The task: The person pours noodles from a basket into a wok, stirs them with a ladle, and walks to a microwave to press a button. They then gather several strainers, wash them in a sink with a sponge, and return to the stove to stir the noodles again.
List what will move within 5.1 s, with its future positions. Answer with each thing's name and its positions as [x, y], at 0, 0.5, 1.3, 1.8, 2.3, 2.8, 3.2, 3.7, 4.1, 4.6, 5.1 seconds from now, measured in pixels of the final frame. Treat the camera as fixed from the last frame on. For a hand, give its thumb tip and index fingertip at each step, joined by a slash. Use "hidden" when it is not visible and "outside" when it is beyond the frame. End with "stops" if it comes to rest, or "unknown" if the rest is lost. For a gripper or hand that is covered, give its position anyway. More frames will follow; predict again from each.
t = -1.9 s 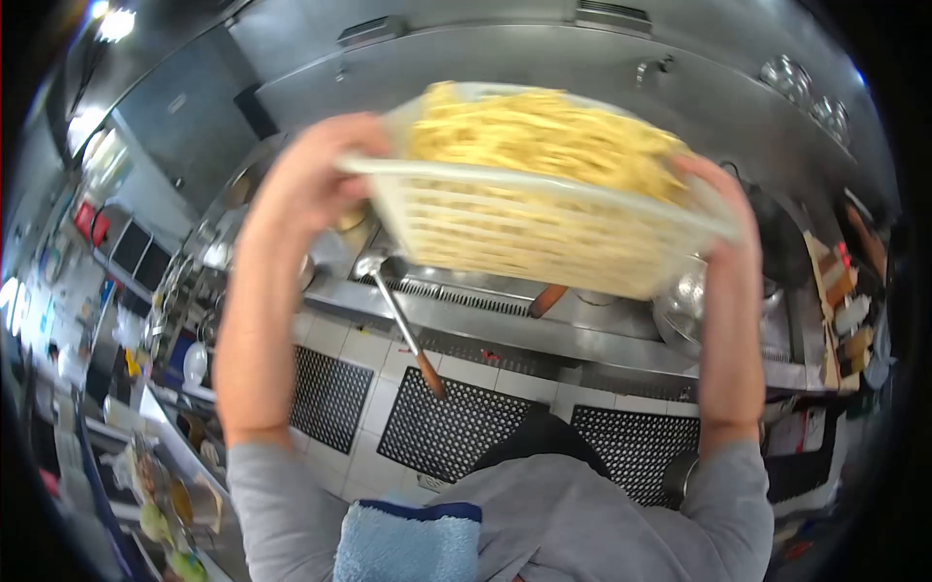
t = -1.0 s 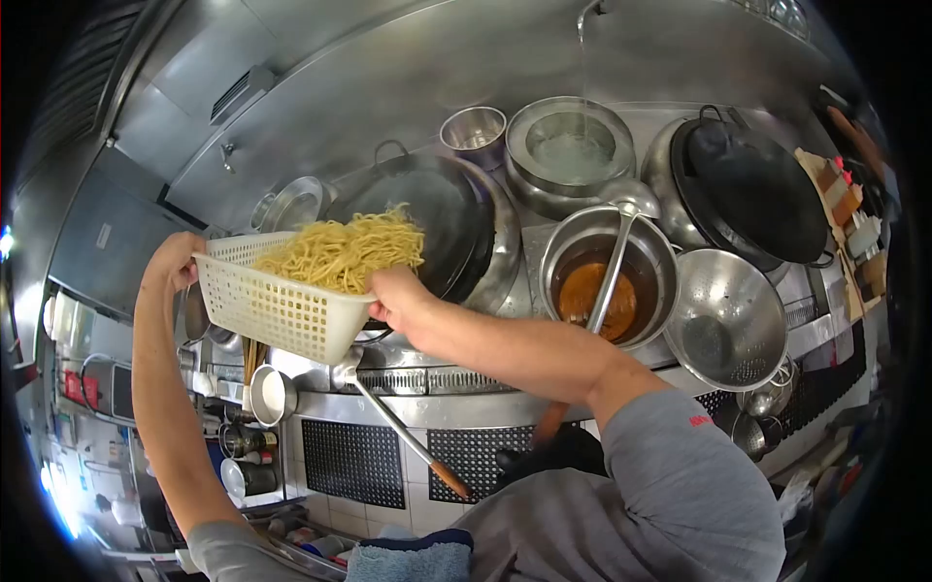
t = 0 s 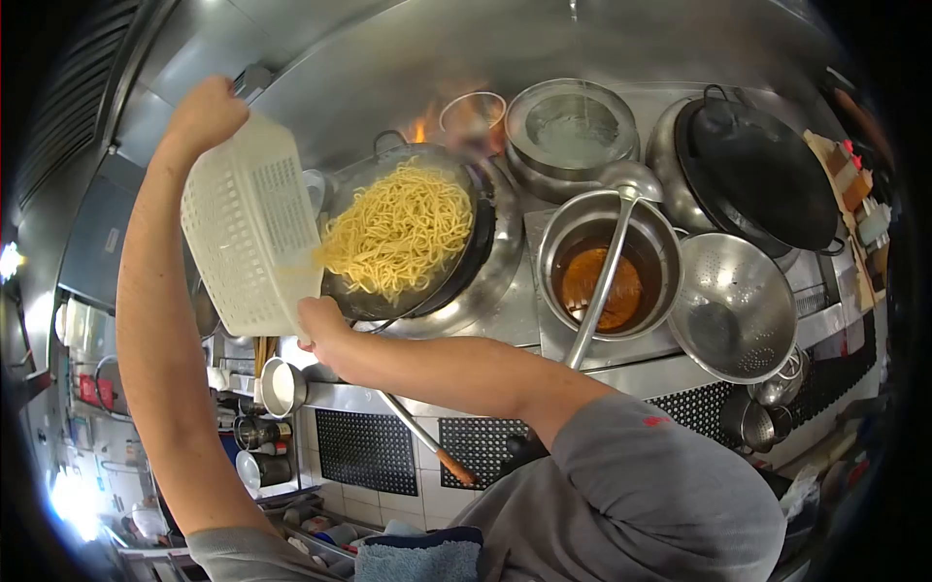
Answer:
white plastic basket: [250, 226] [291, 214] [338, 480] [392, 565] outside outside outside hidden hidden hidden hidden
long steel ladle with wooden handle: [604, 279] [604, 279] [604, 279] [604, 279] [604, 279] [624, 281] [580, 253] [462, 268] [465, 245] [441, 265] [468, 297]
long steel ladle with wooden handle: [408, 422] [408, 422] [408, 422] [408, 422] [408, 422] [411, 402] [372, 406] [358, 399] [343, 399] stops
left hand: [231, 108]/[226, 105] [238, 224]/[225, 202] outside outside outside [439, 454]/[449, 452] [377, 463]/[378, 474] [356, 453]/[343, 444] [353, 362]/[346, 353] [388, 326]/[382, 324] [384, 328]/[378, 331]
right hand: [297, 305]/[292, 304] [271, 335]/[270, 315] [507, 502]/[497, 486] [523, 457]/[522, 455] [594, 396]/[568, 401] [566, 372]/[568, 354] [466, 427]/[500, 375] [430, 355]/[433, 310] [428, 311]/[443, 274] [399, 345]/[404, 300] [425, 381]/[435, 341]

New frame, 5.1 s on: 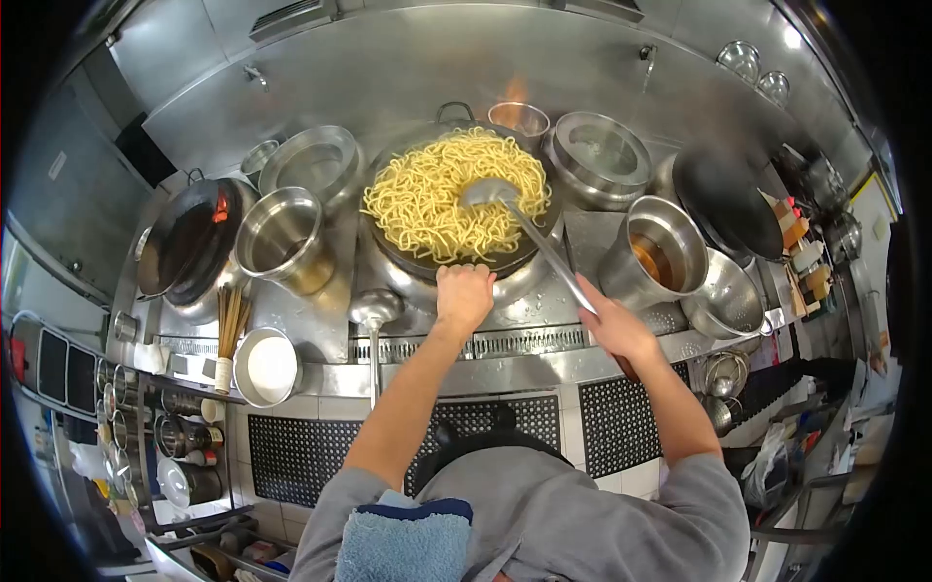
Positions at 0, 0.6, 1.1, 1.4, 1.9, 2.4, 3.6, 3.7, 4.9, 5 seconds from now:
long steel ladle with wooden handle: [556, 262] [541, 230] [496, 235] [558, 248] [560, 254] [539, 200] [549, 234] [553, 250] [529, 300] [527, 301]
left hand: [493, 277]/[480, 282] [437, 383]/[430, 366] [426, 424]/[421, 434] [394, 437]/[388, 446] [384, 445]/[384, 451] [408, 451]/[406, 461] [403, 454]/[400, 457] [408, 452]/[404, 452] [447, 441]/[447, 432] [443, 447]/[443, 437]
right hand: [583, 314]/[583, 279] [562, 269]/[558, 239] [545, 271]/[527, 235] [623, 313]/[605, 267] [600, 306]/[592, 270] [553, 230]/[549, 209] [587, 303]/[579, 263] [589, 316]/[582, 278] [568, 370]/[561, 332] [569, 376]/[562, 337]

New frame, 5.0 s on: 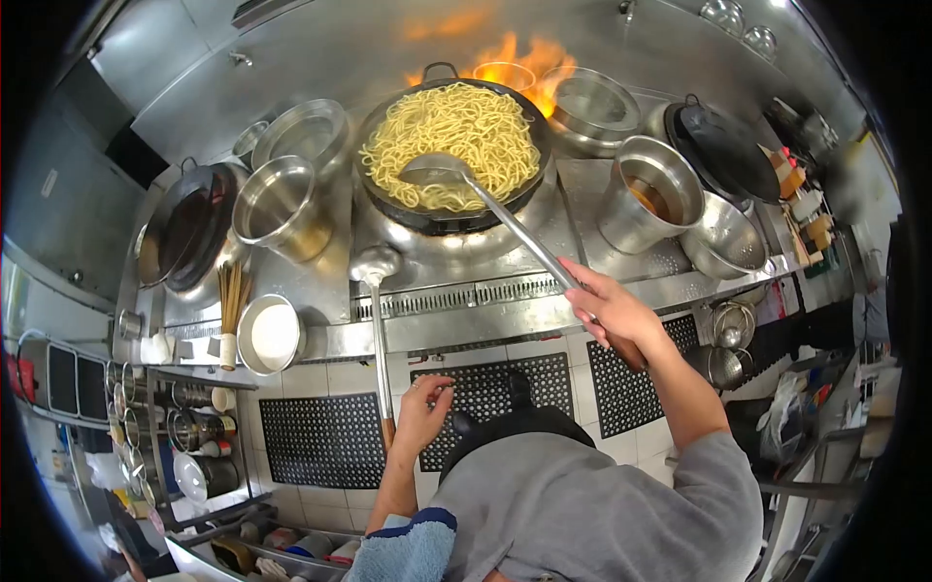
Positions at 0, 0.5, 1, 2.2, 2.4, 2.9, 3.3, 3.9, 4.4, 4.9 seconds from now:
long steel ladle with wooden handle: [524, 236] [546, 179] [661, 193] hidden hidden hidden hidden hidden hidden hidden
left hand: [450, 392]/[450, 382] [452, 426]/[450, 416] [558, 417]/[554, 411] [747, 574]/[739, 579] outside unknown
right hand: [573, 298]/[562, 263] [574, 227]/[570, 196] [673, 247]/[684, 214] [737, 542]/[725, 559] [718, 579]/outside unknown

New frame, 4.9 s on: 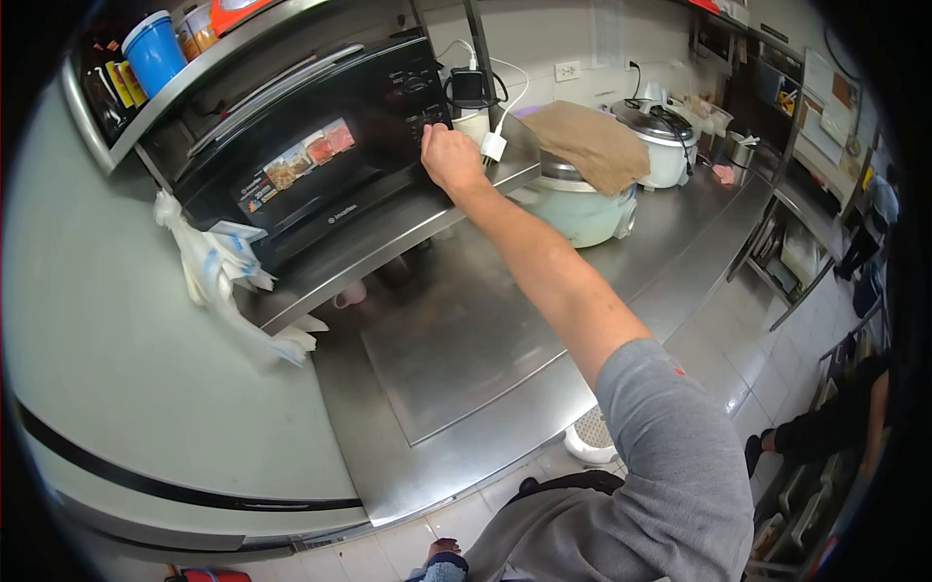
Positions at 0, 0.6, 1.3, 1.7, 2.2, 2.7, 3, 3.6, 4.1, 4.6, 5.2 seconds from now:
left hand: [459, 542]/[465, 539] [464, 533]/[470, 534] [553, 499]/[552, 500] [685, 540]/[684, 540] unknown
right hand: [427, 129]/[437, 143] [429, 128]/[439, 149] outside outside unknown

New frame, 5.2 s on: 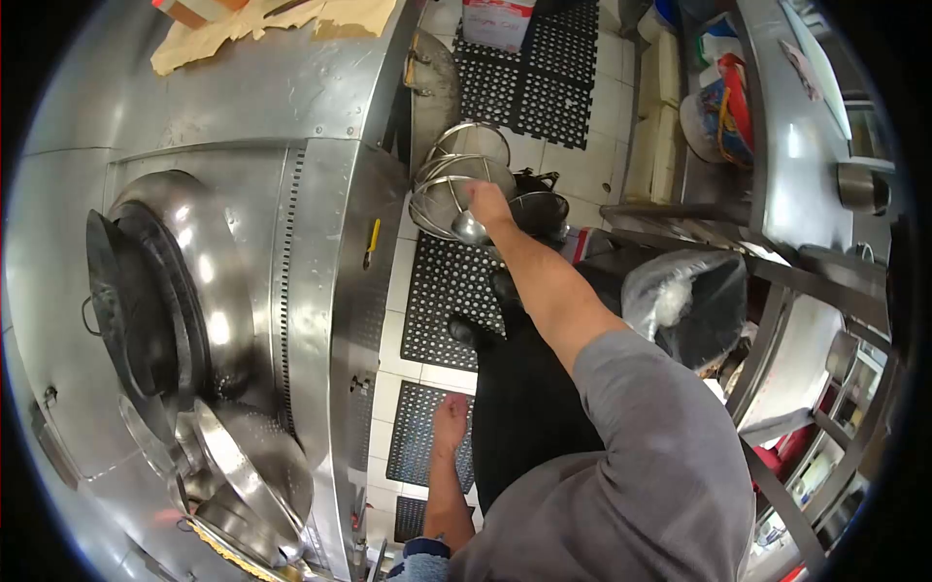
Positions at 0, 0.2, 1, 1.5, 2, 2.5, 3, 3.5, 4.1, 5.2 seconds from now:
gray trash bin with plastic liner: [684, 306] [684, 306] [684, 306] [689, 314] [609, 437] [594, 431] [612, 438] [612, 429] stops
steel pot of strainers and utensils: [492, 201] [492, 201] [492, 201] [492, 201] [492, 201] [492, 201] [492, 201] [492, 201] [492, 201] [491, 281]
round wire mesh strainer: [449, 208] [446, 209] [458, 208] [455, 207] [455, 207] [455, 207] [455, 207] [455, 207] [455, 207] [433, 255]
round wire mesh strainer: hidden hidden hidden hidden hidden hidden [473, 178] [473, 178] [473, 178] [470, 226]
left hand: [463, 401]/[463, 399] [464, 406]/[465, 403] [454, 390]/[455, 386] [433, 389]/[434, 383] [421, 429]/[420, 427] [438, 458]/[436, 455] [421, 447]/[420, 440] [440, 387]/[438, 384] [443, 244]/[449, 242] [441, 306]/[448, 305]
right hand: [469, 197]/[467, 189] [444, 192]/[455, 173] [477, 204]/[486, 195] [665, 372]/[656, 367] [593, 480]/[591, 477] [583, 447]/[577, 442] [578, 455]/[576, 452] [563, 398]/[563, 387] [571, 246]/[558, 243] [542, 313]/[559, 315]

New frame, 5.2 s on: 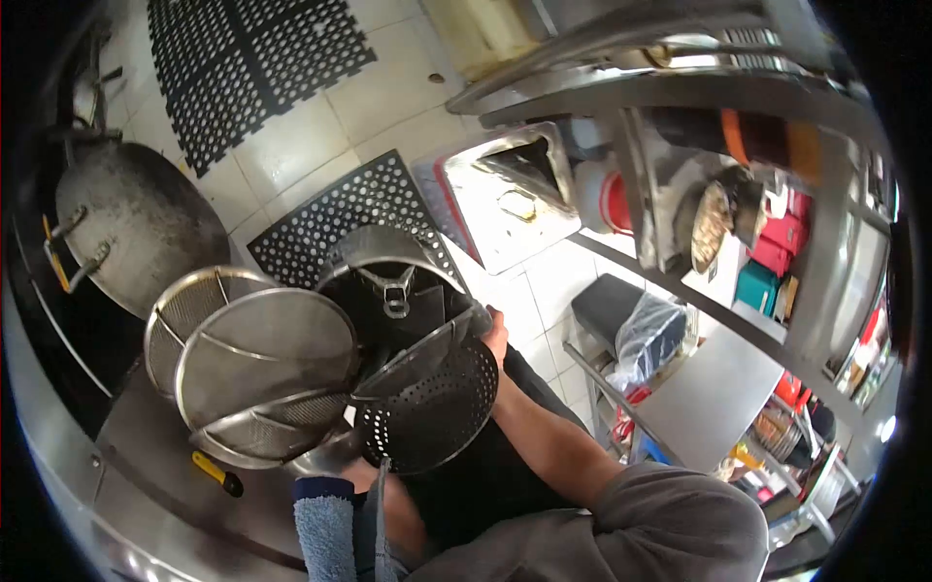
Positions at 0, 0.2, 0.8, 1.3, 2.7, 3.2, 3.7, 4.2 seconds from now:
steel pot of strainers and utensils: [364, 364] [381, 403] [520, 246] [551, 187] [750, 316] stops
round wire mesh strainer: [269, 429] [279, 482] [394, 293] [457, 224] [830, 503] hidden hidden hidden
round wire mesh strainer: [266, 361] [273, 407] [551, 132] [589, 69] hidden hidden hidden hidden
left hand: [347, 412]/[356, 397] [353, 433]/[363, 415] [393, 277]/[413, 257] [414, 254]/[450, 234] [629, 336]/[568, 284] [734, 440]/[765, 400] [636, 548]/[677, 574] [711, 433]/[688, 417]
right hand: [462, 325]/[486, 306] [495, 367]/[525, 342] [653, 271]/[638, 258] [627, 347]/[607, 339] [757, 380]/[779, 350] [811, 403]/[840, 324] unknown

